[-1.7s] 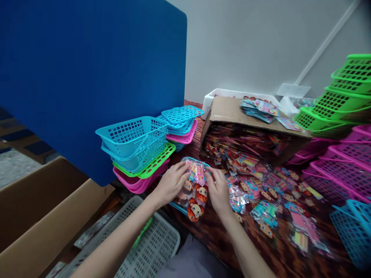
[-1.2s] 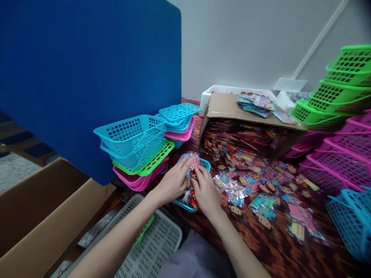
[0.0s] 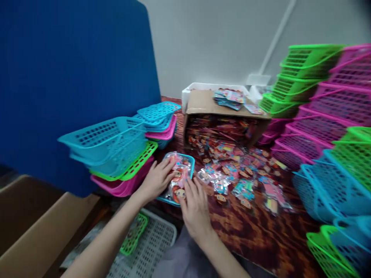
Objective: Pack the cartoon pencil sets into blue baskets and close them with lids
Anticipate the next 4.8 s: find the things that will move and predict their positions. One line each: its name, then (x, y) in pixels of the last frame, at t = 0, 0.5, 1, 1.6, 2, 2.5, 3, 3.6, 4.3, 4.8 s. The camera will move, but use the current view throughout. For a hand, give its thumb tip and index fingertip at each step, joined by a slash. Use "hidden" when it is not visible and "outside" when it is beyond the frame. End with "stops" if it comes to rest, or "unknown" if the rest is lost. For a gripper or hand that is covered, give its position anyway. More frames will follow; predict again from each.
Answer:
blue perforated lid: (159, 110) (159, 110) (159, 110) (159, 110) (159, 110) (159, 110) (159, 110) (159, 110) (155, 110) (167, 80)
bunch of cartoon pencil set packets: (179, 178) (175, 176) (171, 176) (171, 176) (174, 178) (177, 176) (177, 177) stops
left hand: (174, 174)/(178, 162) (179, 179)/(183, 167) (162, 168)/(165, 163) (163, 170)/(167, 165) (162, 170)/(175, 159) (178, 176)/(179, 165) (173, 174)/(174, 162) (178, 180)/(182, 166) (181, 183)/(183, 167) (180, 179)/(180, 163)
right hand: (182, 197)/(183, 179) (186, 181)/(184, 170) (171, 174)/(173, 160) (178, 170)/(179, 159) (184, 168)/(182, 165) (185, 180)/(183, 174) (183, 184)/(182, 175) (185, 181)/(178, 171) (166, 115)/(163, 115) (179, 95)/(178, 87)

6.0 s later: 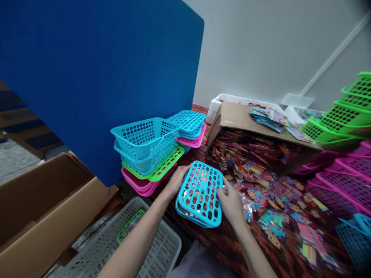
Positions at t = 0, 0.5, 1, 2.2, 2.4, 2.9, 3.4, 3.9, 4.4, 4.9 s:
left hand: (188, 168)/(194, 166) (192, 176)/(193, 174) (188, 167)/(192, 176) (188, 172)/(193, 167) (190, 170)/(193, 168) (189, 174)/(191, 172) (220, 214)/(217, 192) (212, 207)/(214, 195) (188, 190)/(188, 177) (186, 191)/(187, 180)
right hand: (221, 189)/(222, 177) (221, 189)/(222, 178) (219, 190)/(220, 177) (214, 166)/(212, 173) (215, 167)/(214, 174) (213, 169)/(213, 177) (216, 169)/(215, 177) (217, 169)/(213, 176) (205, 168)/(205, 172) (198, 166)/(200, 171)

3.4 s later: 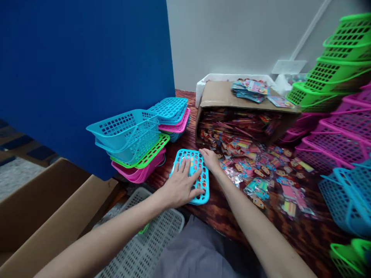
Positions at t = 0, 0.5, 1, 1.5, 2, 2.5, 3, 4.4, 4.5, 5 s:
blue plastic basket: (190, 181) (190, 181) (190, 181) (190, 181) (190, 181) (189, 189) (189, 181) (198, 178) stops
blue perforated lid: (190, 175) (190, 175) (189, 177) (188, 177) (189, 180) (190, 182) (189, 175) (197, 170) stops
left hand: (201, 188)/(200, 169) (195, 183)/(197, 172) (173, 172)/(172, 161) (171, 174)/(173, 164) (173, 175)/(173, 163) (175, 173)/(185, 169) (206, 198)/(204, 171) (193, 168)/(190, 157) (194, 168)/(191, 158) (184, 161)/(182, 154)
right hand: (200, 150)/(201, 158) (201, 150)/(200, 157) (190, 151)/(192, 155) (183, 150)/(187, 155) (181, 150)/(186, 157) (199, 153)/(199, 161) (211, 160)/(208, 165) (224, 174)/(215, 169) (218, 162)/(212, 162) (203, 149)/(205, 157)

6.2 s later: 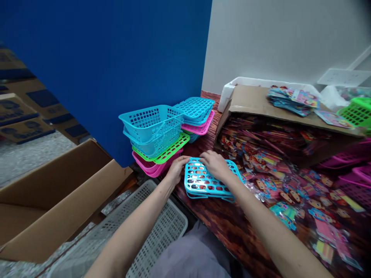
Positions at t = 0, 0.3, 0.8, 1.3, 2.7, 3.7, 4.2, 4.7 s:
blue plastic basket: (212, 185) (212, 185) (212, 185) (212, 185) (213, 189) (231, 199) (228, 201) (211, 199)
blue perforated lid: (213, 175) (214, 177) (215, 178) (217, 178) (218, 182) (236, 194) (234, 196) (217, 193)
left hand: (191, 160)/(191, 160) (187, 162)/(191, 160) (195, 196)/(204, 188) (201, 195)/(211, 187) (213, 171)/(212, 173) (215, 163)/(212, 156) (208, 167)/(209, 174) (210, 161)/(211, 172)
right hand: (202, 158)/(202, 159) (195, 163)/(195, 161) (203, 173)/(199, 168) (225, 194)/(214, 183) (245, 186)/(239, 177) (275, 215)/(269, 200) (271, 219)/(267, 205) (247, 237)/(250, 212)

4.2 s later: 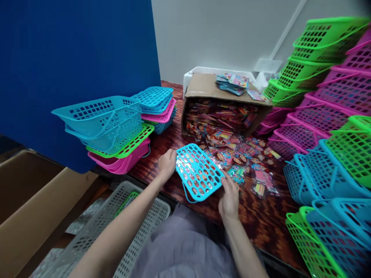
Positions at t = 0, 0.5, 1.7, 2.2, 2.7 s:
blue plastic basket: (197, 178) (181, 180) (172, 188) (175, 187) (178, 181)
blue perforated lid: (198, 171) (182, 172) (167, 169) (171, 168) (174, 162)
right hand: (223, 179)/(222, 171) (205, 197)/(207, 179) (174, 172)/(174, 174) (186, 204)/(175, 166) (184, 193)/(183, 157)

